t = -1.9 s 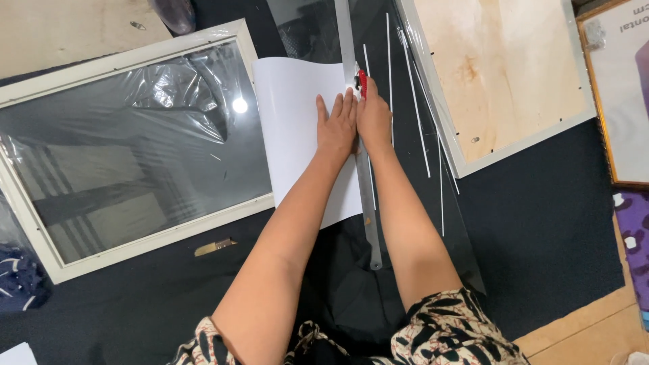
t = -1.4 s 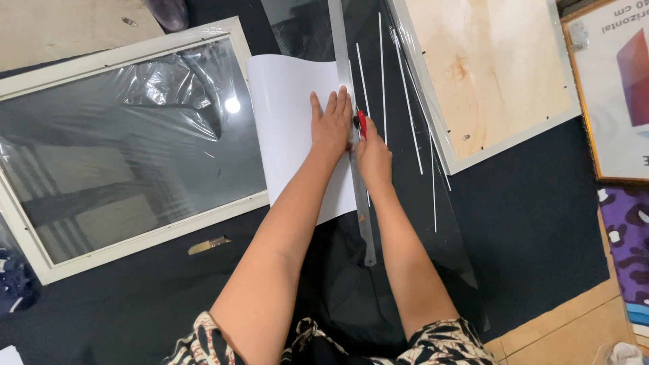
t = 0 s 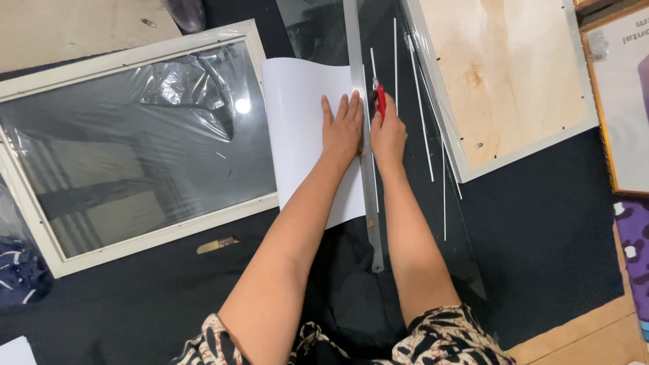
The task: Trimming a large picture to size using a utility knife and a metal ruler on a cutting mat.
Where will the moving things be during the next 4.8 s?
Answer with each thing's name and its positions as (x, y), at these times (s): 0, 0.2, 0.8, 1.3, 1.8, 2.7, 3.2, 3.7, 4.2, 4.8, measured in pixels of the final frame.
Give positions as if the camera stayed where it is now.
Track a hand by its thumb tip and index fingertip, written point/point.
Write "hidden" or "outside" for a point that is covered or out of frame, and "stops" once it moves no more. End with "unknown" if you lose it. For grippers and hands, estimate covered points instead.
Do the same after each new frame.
long metal ruler: (363, 127) (361, 127) (365, 128) (365, 127) (366, 127) (365, 127) (364, 119) (381, 126) (387, 127) (373, 141)
red utility knife: (380, 101) (369, 76) (375, 129) (378, 85) (371, 97) (403, 145) (424, 190) stops
thin white paper strip: (373, 69) (373, 69) (373, 69) (373, 69) (373, 69) (403, 120) (410, 127) stops
left hand: (356, 132)/(362, 101) (360, 145)/(362, 102) (356, 137)/(363, 104) (361, 153)/(363, 102) (360, 146)/(363, 102) (361, 154)/(363, 103) (361, 155)/(364, 110) (353, 157)/(355, 142) (354, 154)/(355, 141) (358, 166)/(360, 133)
right hand: (377, 114)/(383, 94) (369, 89)/(372, 72) (376, 144)/(380, 124) (378, 95)/(383, 77) (371, 110)/(374, 90) (394, 160)/(410, 137) (364, 220)/(382, 206) (379, 218)/(392, 206) (349, 193)/(376, 189) (366, 188)/(377, 187)

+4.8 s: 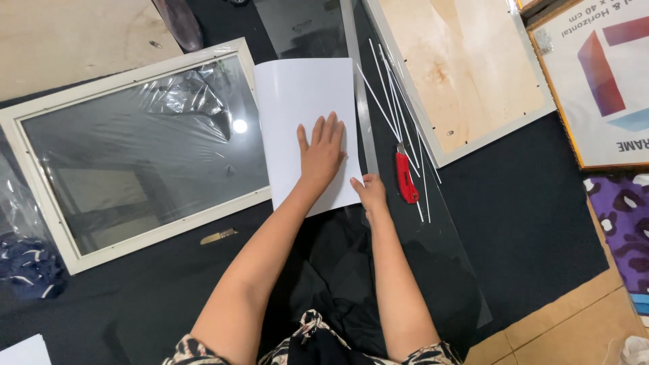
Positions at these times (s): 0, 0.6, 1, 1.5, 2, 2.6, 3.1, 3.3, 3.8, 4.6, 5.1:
large white picture sheet: (306, 130) (332, 141) (385, 176) (466, 226) (285, 250) (162, 184) (155, 183) (156, 180) (155, 181) (154, 173) (148, 153)
left hand: (342, 154)/(341, 124) (303, 208)/(281, 185) (324, 261)/(304, 211) (307, 218)/(349, 235) (160, 288)/(166, 248) (75, 235)/(62, 231) (68, 236)/(57, 224) (65, 237)/(55, 223) (101, 225)/(75, 213) (183, 211)/(166, 183) (177, 188)/(158, 162)
right hand: (353, 177)/(363, 178) (369, 192)/(378, 183) (410, 234)/(407, 222) outside/(574, 313) (424, 269)/(432, 248) (262, 187)/(274, 171) (256, 187)/(270, 164) (263, 179)/(274, 160) (264, 181)/(269, 162) (266, 174)/(272, 159) (261, 159)/(268, 142)

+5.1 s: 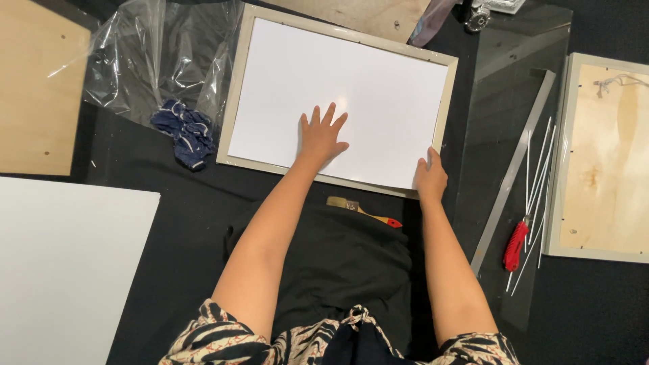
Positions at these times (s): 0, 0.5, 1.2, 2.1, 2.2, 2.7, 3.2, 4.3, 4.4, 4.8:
large white picture sheet: (339, 103) (336, 105) (330, 107) (330, 105) (330, 105) (332, 106) (342, 122) (326, 120) (320, 110) (322, 129)
left hand: (347, 144)/(345, 115) (287, 181)/(266, 155) (272, 181)/(245, 156) (267, 179)/(243, 157) (268, 179)/(243, 156) (267, 178)/(244, 147) (316, 174)/(306, 183) (298, 158)/(318, 148) (286, 151)/(315, 144) (294, 156)/(312, 145)
right hand: (422, 161)/(432, 150) (421, 161)/(432, 151) (423, 161)/(434, 154) (423, 162)/(432, 154) (424, 162)/(433, 154) (431, 157)/(437, 155) (425, 184)/(427, 178) (393, 39)/(392, 56) (398, 44)/(399, 58) (381, 75)/(380, 80)

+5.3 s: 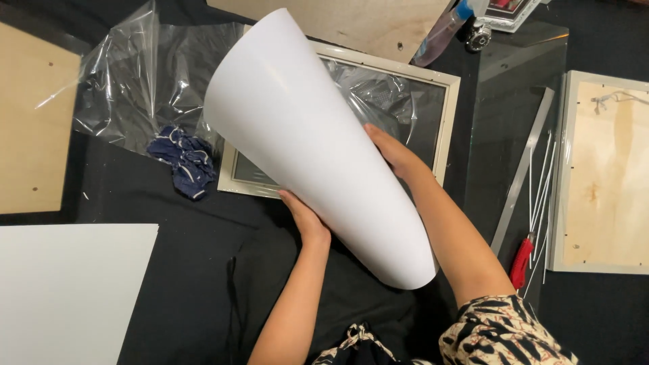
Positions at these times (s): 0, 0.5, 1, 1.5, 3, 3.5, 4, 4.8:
large white picture sheet: (319, 152) (350, 176) (419, 204) (460, 233) (488, 218) (482, 238) (489, 242) (469, 214)
left hand: (277, 174)/(276, 181) (321, 180)/(330, 167) (421, 216)/(392, 193) (473, 249)/(435, 217) (503, 246)/(461, 207) (444, 206)/(460, 210) (463, 258)/(457, 219) (465, 240)/(433, 197)
right hand: (357, 122)/(357, 124) (376, 170)/(365, 176) (449, 193)/(441, 200) (480, 236)/(484, 230) (509, 229)/(509, 227) (566, 251)/(556, 258) (535, 275)/(516, 264) (492, 241)/(491, 228)

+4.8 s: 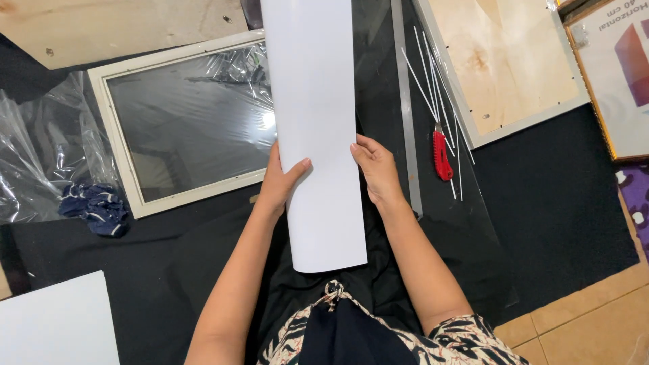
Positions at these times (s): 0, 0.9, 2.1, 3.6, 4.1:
large white picture sheet: (319, 132) (310, 133) (334, 131) (374, 124) (372, 93)
left hand: (315, 155)/(288, 133) (315, 155)/(285, 140) (346, 146)/(309, 136) (376, 131)/(342, 89) (375, 108)/(348, 72)
right hand: (350, 145)/(353, 135) (346, 143)/(346, 149) (368, 136)/(367, 134) (393, 117)/(411, 101) (390, 93)/(396, 88)

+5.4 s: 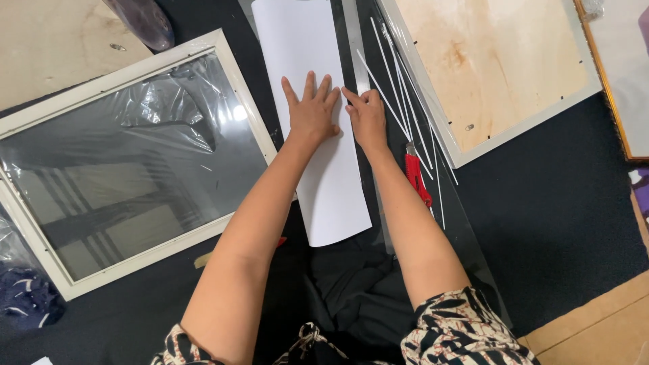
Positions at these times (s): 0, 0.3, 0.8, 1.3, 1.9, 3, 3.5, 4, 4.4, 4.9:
large white picture sheet: (316, 122) (316, 122) (316, 121) (316, 123) (317, 123) (315, 121) (311, 121) (316, 131) (318, 132) (319, 135)
long metal ruler: (362, 86) (362, 86) (362, 86) (370, 126) (370, 128) (373, 121) (344, 121) stops
left hand: (336, 130)/(338, 91) (350, 141)/(342, 87) (347, 137)/(340, 83) (346, 143)/(341, 83) (345, 149)/(340, 83) (344, 149)/(340, 84) (342, 134)/(334, 85) (333, 122)/(333, 73) stops
right hand: (349, 106)/(343, 89) (349, 104)/(344, 86) (354, 107)/(348, 87) (361, 217)/(367, 194) (365, 215)/(371, 199) (381, 201)/(393, 191) (357, 207)/(366, 189) stops

